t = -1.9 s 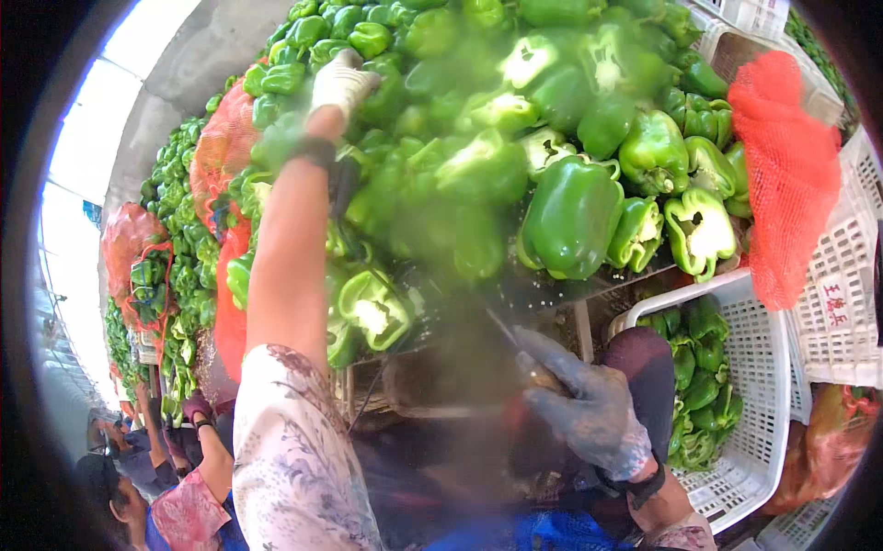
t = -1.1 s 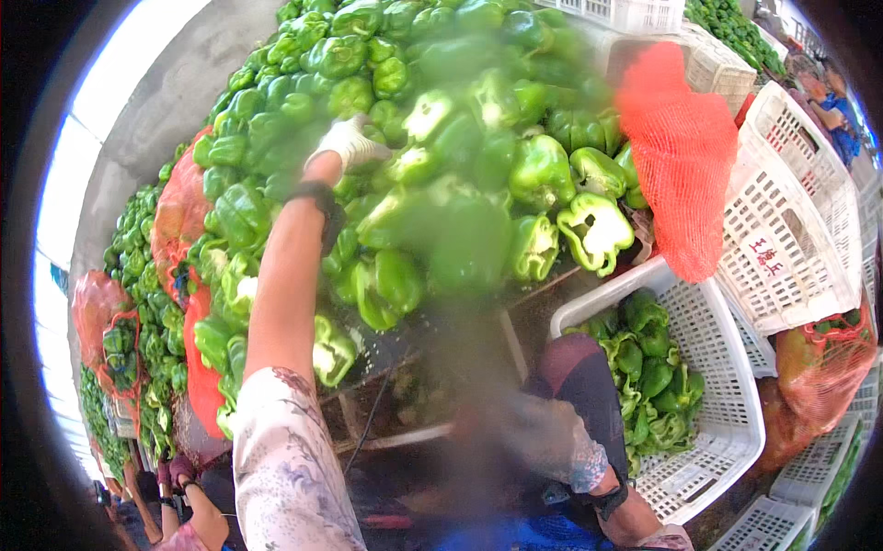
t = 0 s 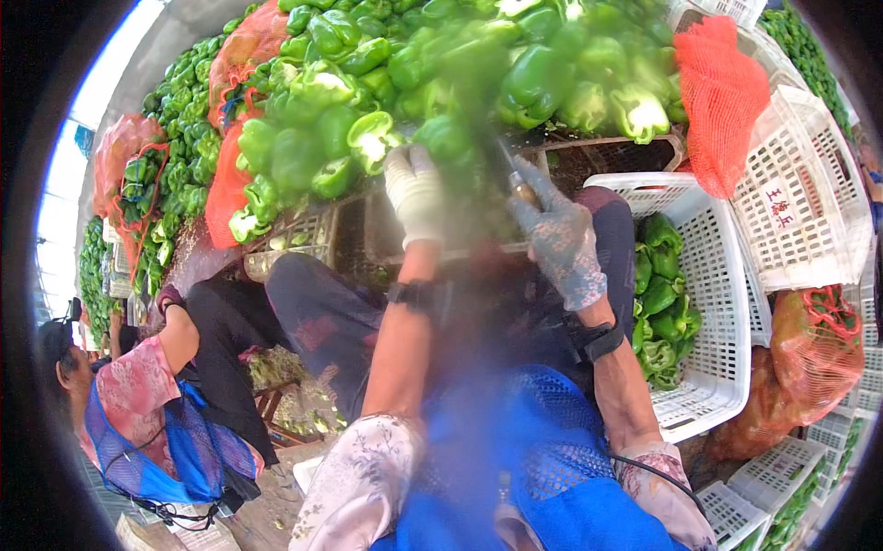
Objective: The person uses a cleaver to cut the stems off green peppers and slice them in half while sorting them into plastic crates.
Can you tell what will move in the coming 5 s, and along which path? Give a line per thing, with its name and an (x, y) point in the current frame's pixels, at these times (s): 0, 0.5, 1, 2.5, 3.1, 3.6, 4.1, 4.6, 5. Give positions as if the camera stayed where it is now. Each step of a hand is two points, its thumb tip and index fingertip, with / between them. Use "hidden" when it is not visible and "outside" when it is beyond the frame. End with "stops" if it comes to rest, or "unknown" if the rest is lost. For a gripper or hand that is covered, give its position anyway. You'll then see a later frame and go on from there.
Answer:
cleaver with wooden handle: (508, 158) (463, 163) (501, 183) outside outside outside outside outside outside
left hand: (417, 144)/(415, 147) (422, 146)/(416, 147) (403, 131)/(398, 137) (463, 162)/(473, 139) (468, 172)/(475, 165) (466, 181)/(467, 181) (468, 192)/(484, 168) (456, 197)/(472, 172) (457, 194)/(469, 171)
right hand: (512, 203)/(519, 167) (484, 211)/(486, 183) (513, 233)/(517, 191) outside outside outside outside outside outside

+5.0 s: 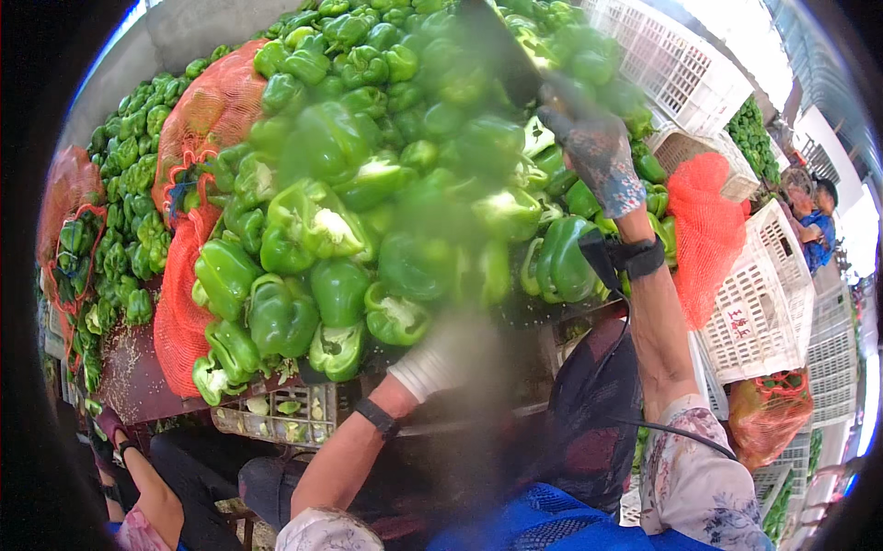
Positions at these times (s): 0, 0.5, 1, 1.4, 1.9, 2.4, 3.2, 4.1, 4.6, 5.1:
cleaver with wooden handle: (499, 52) (496, 99) (500, 67) (457, 138) (628, 64) (583, 105) (594, 73) (611, 124) (657, 112) (634, 127)
right hand: (543, 112)/(541, 92) (502, 100)/(497, 81) (546, 109)/(543, 77) (507, 169)/(490, 148) (639, 113)/(646, 95) (605, 110)/(607, 109) (597, 106)/(600, 95) (620, 138)/(615, 138) (650, 140)/(652, 132) (637, 137)/(638, 128)

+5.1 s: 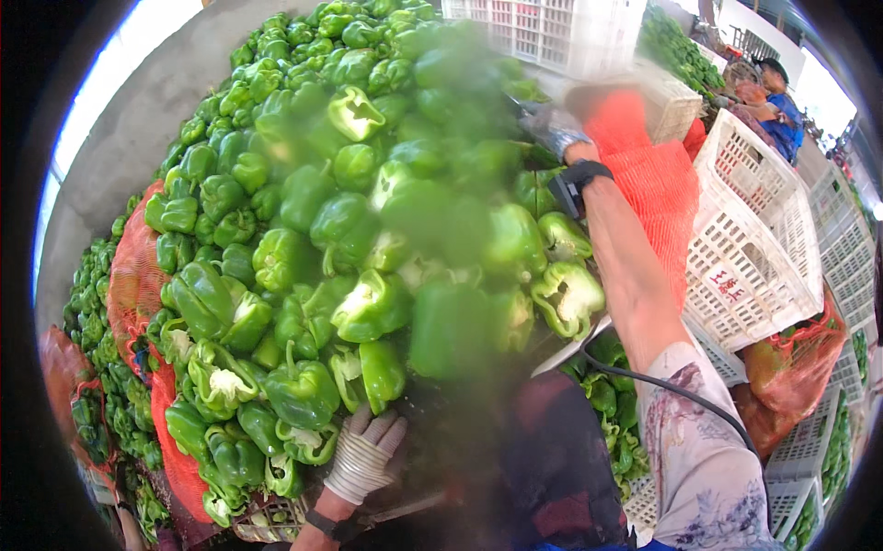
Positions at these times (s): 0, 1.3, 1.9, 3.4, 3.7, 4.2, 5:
cleaver with wooden handle: (513, 105) (423, 96) (423, 32) (451, 34) (454, 38) (381, 47) (417, 38)
right hand: (520, 115)/(520, 103) (476, 103)/(469, 85) (460, 92)/(465, 72) (455, 52)/(463, 45) (461, 69)/(466, 68) (404, 68)/(408, 67) (459, 83)/(446, 65)

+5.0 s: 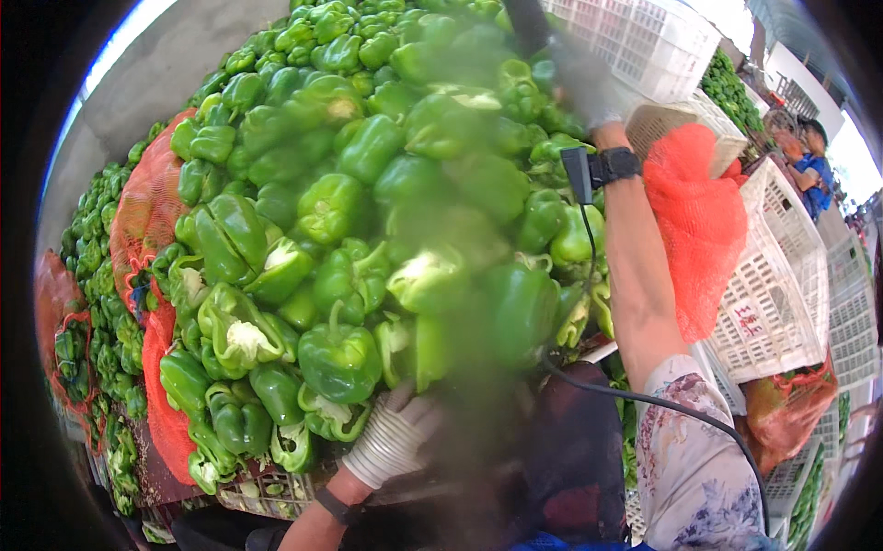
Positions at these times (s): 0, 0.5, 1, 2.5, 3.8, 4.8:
cleaver with wooden handle: (526, 23) (557, 49) (599, 120) (664, 268) (677, 189) (541, 403)
green bell pepper: hidden hidden hidden hidden (522, 110) (298, 402)
left hand: (438, 438)/(445, 409) (435, 423)/(448, 401) (436, 422)/(450, 399) (533, 106)/(512, 88) (523, 112)/(516, 93) (249, 439)/(248, 359)
right hand: (557, 78)/(547, 57) (570, 91)/(567, 74) (630, 160)/(628, 140) (679, 334)/(677, 310) (673, 273)/(681, 249) (563, 450)/(553, 402)

